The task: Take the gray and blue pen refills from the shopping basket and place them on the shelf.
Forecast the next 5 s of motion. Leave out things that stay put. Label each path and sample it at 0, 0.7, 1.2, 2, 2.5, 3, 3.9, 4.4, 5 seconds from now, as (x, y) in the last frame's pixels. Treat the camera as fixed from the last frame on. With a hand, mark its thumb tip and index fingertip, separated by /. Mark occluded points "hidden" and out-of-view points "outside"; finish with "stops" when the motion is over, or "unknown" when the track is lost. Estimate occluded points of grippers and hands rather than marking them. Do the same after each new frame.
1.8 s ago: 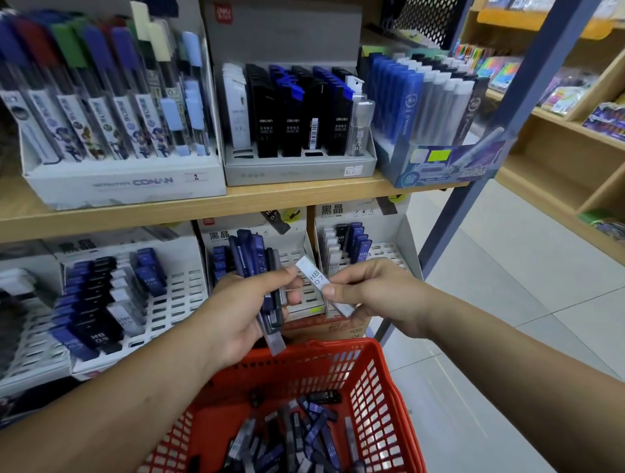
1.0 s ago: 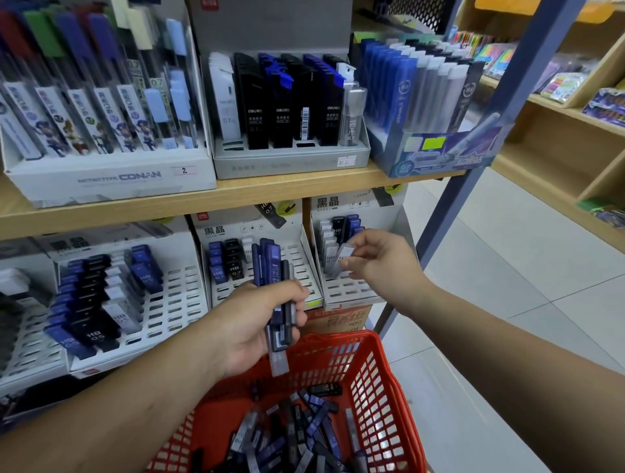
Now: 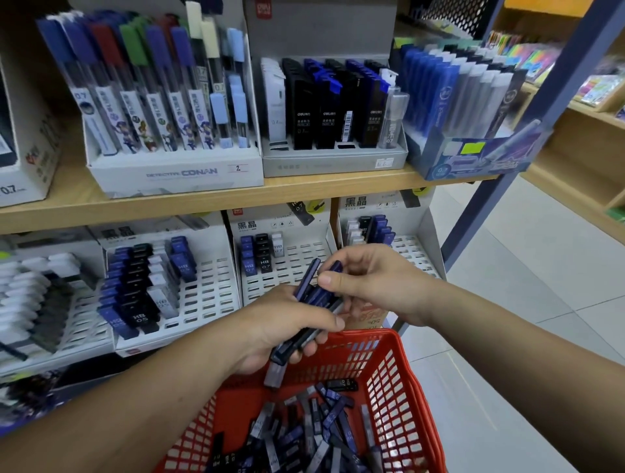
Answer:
bunch of blue, gray and black refill cases: (303, 317) (266, 309) (258, 297) (278, 298) (293, 311) (293, 336) (277, 319) (268, 287) (246, 279)
blue pen refill case: hidden (325, 290) (324, 278) (347, 288) (338, 273) (344, 282) (356, 300) (355, 355) (371, 343)
blue pen refill case: hidden (343, 266) (328, 311) (337, 269) (344, 310) (382, 340) (375, 318) (370, 367) (386, 356)
gray pen refill case: hidden hidden hidden hidden hidden hidden (264, 377) (296, 327) (314, 300)
left hand: (347, 325)/(338, 318) (305, 278)/(308, 293) (294, 271)/(295, 280) (314, 281)/(303, 285) (330, 302)/(325, 291) (348, 338)/(334, 331) (318, 305)/(306, 308) (285, 248)/(294, 260) (272, 256)/(277, 261)
right hand: (321, 280)/(320, 280) (341, 259)/(346, 264) (345, 294)/(348, 287) (367, 287)/(359, 255) (346, 268)/(342, 245) (305, 286)/(305, 286) (347, 251)/(348, 273) (293, 300)/(297, 318) (315, 312)/(319, 318)

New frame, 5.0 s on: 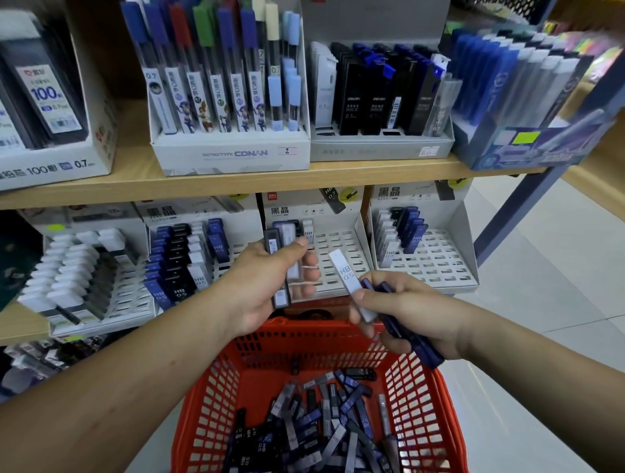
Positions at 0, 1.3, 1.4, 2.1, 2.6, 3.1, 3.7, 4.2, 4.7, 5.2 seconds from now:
bunch of blue, gray and black refill cases: (282, 261) (137, 299) (133, 298) (134, 322) (131, 307) (168, 313) (138, 287) (130, 282) (148, 271) (157, 295)
blue pen refill case: (405, 330) (254, 325) (251, 315) (211, 265) (209, 281) (211, 274) (186, 263) (186, 265) (218, 267) (214, 248)
blue pen refill case: (420, 343) (276, 343) (272, 336) (227, 269) (220, 282) (234, 290) (270, 297) (277, 288) (265, 281) (247, 238)
gray pen refill case: (352, 284) (192, 303) (190, 298) (185, 285) (182, 293) stops
left hand: (308, 240)/(313, 245) (177, 294)/(181, 294) (171, 292)/(174, 296) (165, 325)/(161, 324) (162, 309)/(154, 311) (207, 290)/(212, 304) (168, 256)/(180, 271) (163, 248)/(170, 269) (176, 260)/(174, 270) (187, 286)/(183, 294)
right hand: (350, 297)/(353, 303) (204, 288)/(210, 271) (204, 283)/(216, 267) (205, 273)/(198, 262) (201, 291)/(185, 282) (216, 230)/(215, 232) (219, 245)/(220, 256) (224, 253)/(226, 267) (220, 253)/(212, 234) (227, 239)/(218, 234)

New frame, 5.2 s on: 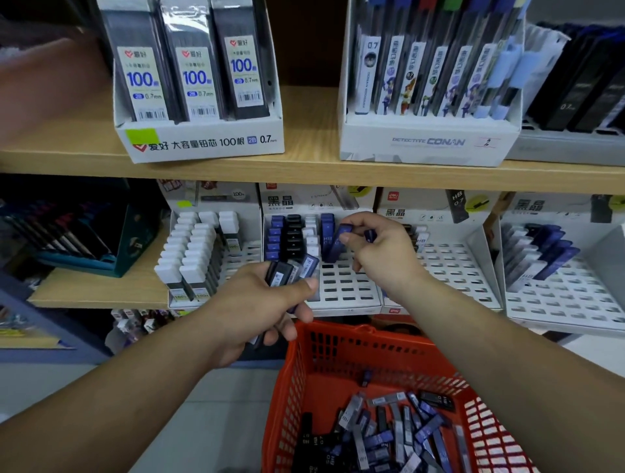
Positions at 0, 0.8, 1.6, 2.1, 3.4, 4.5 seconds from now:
bunch of blue, gray and black refill cases: (283, 285) (288, 282) (279, 270) (257, 268) (268, 260) (259, 279)
blue pen refill case: (337, 244) (326, 252) hidden hidden hidden hidden
blue pen refill case: (369, 237) (353, 270) (331, 258) (350, 245) (331, 259) (329, 265)
blue pen refill case: hidden (360, 248) (329, 234) (304, 247) hidden (303, 270)
left hand: (316, 280)/(306, 287) (321, 276)/(307, 296) (316, 257)/(321, 264) (286, 264)/(286, 261) (298, 243)/(295, 261) (295, 275)/(296, 279)
right hand: (345, 236)/(340, 229) (355, 204)/(341, 213) (344, 246)/(328, 239) (367, 237)/(370, 228) (332, 260)/(325, 251) (335, 268)/(335, 255)

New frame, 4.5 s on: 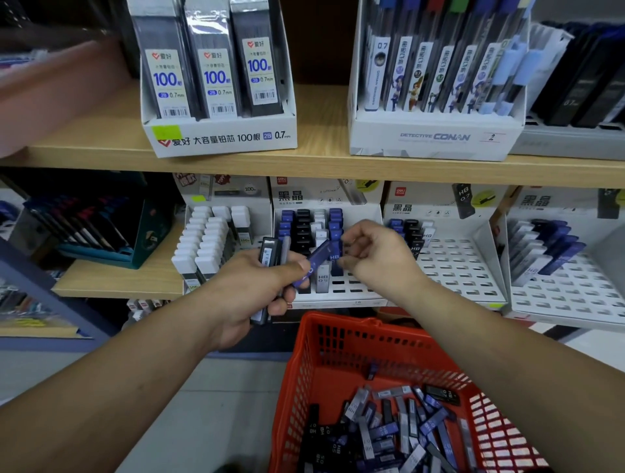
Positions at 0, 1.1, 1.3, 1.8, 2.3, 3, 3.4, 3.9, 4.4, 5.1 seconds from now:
bunch of blue, gray and black refill cases: (270, 270) (364, 262) (359, 267) (344, 259) (375, 252) (381, 263) (380, 253) hidden hidden hidden
blue pen refill case: (312, 261) (429, 252) (412, 253) (400, 255) (404, 253) (410, 251) hidden hidden hidden hidden
gray pen refill case: hidden hidden (391, 257) (391, 262) (423, 259) (429, 238) (428, 240) hidden hidden hidden
black pen refill case: hidden hidden hidden hidden hidden hidden (405, 249) (387, 250) (398, 247) (395, 250)
black pen refill case: hidden hidden hidden hidden hidden hidden hidden (342, 225) (334, 247) (322, 246)
left hand: (305, 267)/(306, 271) (392, 265)/(383, 264) (398, 272)/(388, 268) (380, 260)/(377, 255) (413, 226)/(406, 257) (414, 241)/(410, 248) (401, 252)/(410, 243) (376, 219)/(372, 236) (333, 235)/(341, 237) (308, 257)/(313, 225)
right hand: (343, 261)/(343, 248) (436, 257)/(437, 252) (418, 258)/(421, 249) (408, 262)/(406, 245) (424, 260)/(420, 248) (435, 246)/(436, 237) (432, 248)/(434, 243) (386, 259)/(386, 257) (391, 257)/(390, 256) (394, 264)/(382, 257)

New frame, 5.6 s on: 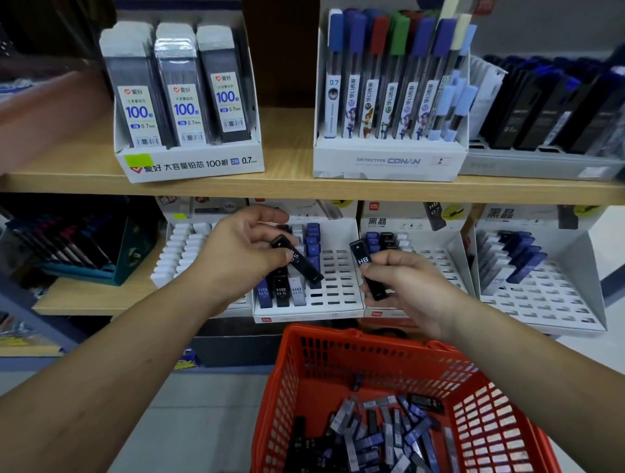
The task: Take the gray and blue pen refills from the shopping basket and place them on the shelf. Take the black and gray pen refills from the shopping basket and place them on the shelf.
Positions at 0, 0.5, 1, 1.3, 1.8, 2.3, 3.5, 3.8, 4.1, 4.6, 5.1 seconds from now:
black pen refill case: (368, 269) (361, 272) (370, 267) (371, 265) (359, 247) (337, 239) (327, 244) stops
black pen refill case: (297, 259) (325, 237) stops
left hand: (290, 255)/(288, 222) (314, 226)/(321, 216) (325, 221)/(336, 218) (326, 223)/(334, 220) (312, 223)/(319, 218) (300, 253)/(292, 242) (370, 466)/(365, 438) outside/(328, 435) outside/(322, 413) outside/(314, 428) (337, 460)/(327, 441)
right hand: (360, 270)/(357, 271) (361, 269)/(375, 270) (372, 267)/(385, 267) (377, 260)/(388, 265) (366, 240)/(367, 233) (351, 238)/(343, 229) (428, 457)/(436, 453) outside/(431, 462) outside/(451, 445) (404, 459)/(426, 443) (420, 439)/(420, 439)

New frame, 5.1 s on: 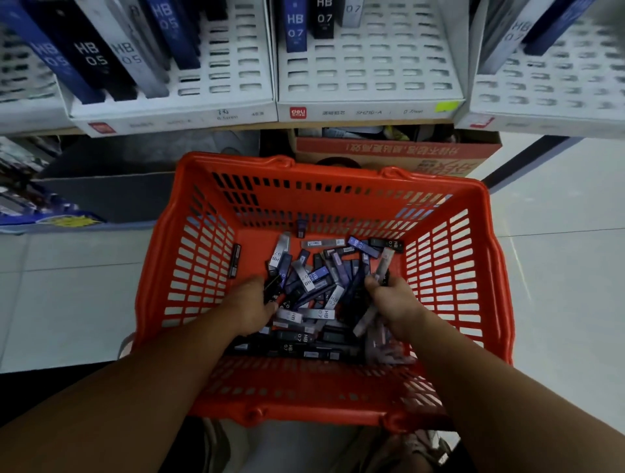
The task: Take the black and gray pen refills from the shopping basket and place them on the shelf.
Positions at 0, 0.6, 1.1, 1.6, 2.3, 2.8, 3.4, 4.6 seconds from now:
bunch of black and gray refill cases: (272, 286) (272, 252) outside outside outside outside (430, 22) (448, 5)
small bunch of black and gray refill cases: (376, 293) (384, 285) (447, 260) (323, 77) (349, 2) outside outside outside
gray pen refill case: hidden (394, 231) (342, 123) (173, 7) outside outside (552, 18) (567, 13)
left hand: (276, 302)/(267, 286) (299, 280)/(292, 261) outside/(262, 34) outside (137, 7)/(84, 4) (507, 11)/(456, 25) (504, 54)/(478, 52) outside/(482, 31)
right hand: (366, 277)/(366, 277) (353, 219)/(352, 249) (285, 198)/(312, 216) (168, 11)/(200, 27) outside outside outside (597, 14)/outside

